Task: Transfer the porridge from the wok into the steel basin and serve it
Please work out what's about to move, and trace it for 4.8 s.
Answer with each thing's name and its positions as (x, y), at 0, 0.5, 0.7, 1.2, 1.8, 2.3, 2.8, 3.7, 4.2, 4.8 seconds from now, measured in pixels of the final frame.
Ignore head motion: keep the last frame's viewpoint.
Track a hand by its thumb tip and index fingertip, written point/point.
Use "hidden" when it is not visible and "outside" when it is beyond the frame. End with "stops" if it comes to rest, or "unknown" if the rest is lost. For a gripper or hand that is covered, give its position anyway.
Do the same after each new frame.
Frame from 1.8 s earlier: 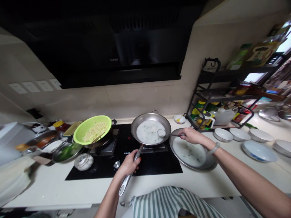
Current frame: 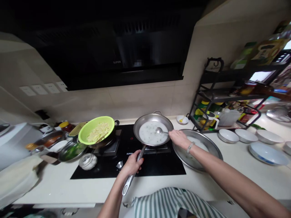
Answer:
small steel ladle: (163, 131) (166, 135) (167, 135) (169, 135) (178, 134) (200, 149) (207, 148) (163, 137) (166, 137) (169, 136)
right hand: (173, 136)/(171, 138) (178, 138)/(176, 140) (180, 139)/(178, 140) (184, 139)/(180, 140) (195, 139)/(191, 139) (217, 159)/(211, 156) (228, 164)/(221, 158) (175, 139)/(172, 140) (180, 140)/(177, 142) (183, 140)/(180, 142)

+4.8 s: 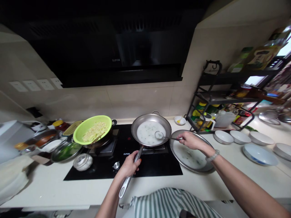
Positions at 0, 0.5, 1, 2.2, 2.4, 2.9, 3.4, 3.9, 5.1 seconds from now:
small steel ladle: (166, 137) (190, 139) (205, 140) (160, 137) (160, 138) (165, 138) (177, 136) (199, 146) hidden
right hand: (181, 140)/(178, 142) (208, 147)/(202, 146) (224, 161)/(220, 155) (171, 140)/(169, 141) (173, 140)/(170, 142) (179, 141)/(176, 143) (194, 142)/(190, 142) (217, 159)/(211, 154) unknown

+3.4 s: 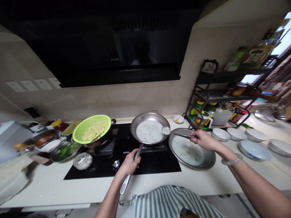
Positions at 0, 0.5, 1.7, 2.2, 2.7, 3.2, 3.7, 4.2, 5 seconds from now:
small steel ladle: (175, 134) (196, 143) hidden (159, 136) (162, 135) (177, 134) (199, 140) (206, 142) (161, 134)
right hand: (191, 139)/(188, 140) (214, 155)/(208, 151) unknown

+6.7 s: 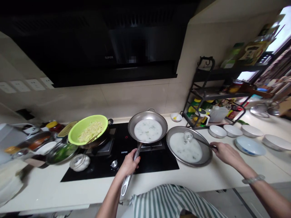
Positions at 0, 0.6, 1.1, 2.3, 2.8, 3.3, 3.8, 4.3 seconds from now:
small steel ladle: (186, 135) (206, 140) (164, 130) hidden (168, 132) (195, 142) (208, 133) (169, 129)

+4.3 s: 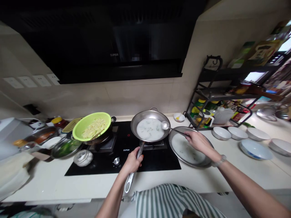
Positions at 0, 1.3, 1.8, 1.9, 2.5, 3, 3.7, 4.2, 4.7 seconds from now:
small steel ladle: (172, 129) (166, 133) (186, 135) (191, 139) (211, 139) (179, 132) (147, 127) (149, 130) (152, 127)
left hand: (144, 155)/(141, 147) (144, 155)/(141, 147) (144, 155)/(142, 147) (144, 155)/(142, 148) (152, 152)/(151, 144) (185, 144)/(184, 147) (141, 135)/(143, 134) (144, 133)/(145, 133) (142, 132)/(146, 130)
right hand: (188, 136)/(184, 135) (181, 136)/(178, 138) (204, 141)/(200, 141) (210, 146)/(204, 145) (230, 164)/(223, 156) (183, 149)/(184, 141) (192, 160)/(189, 154) (197, 161)/(197, 155) unknown

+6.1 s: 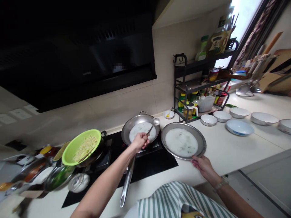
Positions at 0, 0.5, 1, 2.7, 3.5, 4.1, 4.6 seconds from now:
small steel ladle: (152, 127) (139, 133) (140, 131) (173, 132) (137, 132) (142, 133) (144, 132)
left hand: (150, 136)/(150, 137) (139, 137)/(138, 138) (135, 137)/(137, 136) (163, 149)/(166, 147) (137, 139)/(136, 138) (137, 140)/(138, 138) (138, 139)/(140, 138)

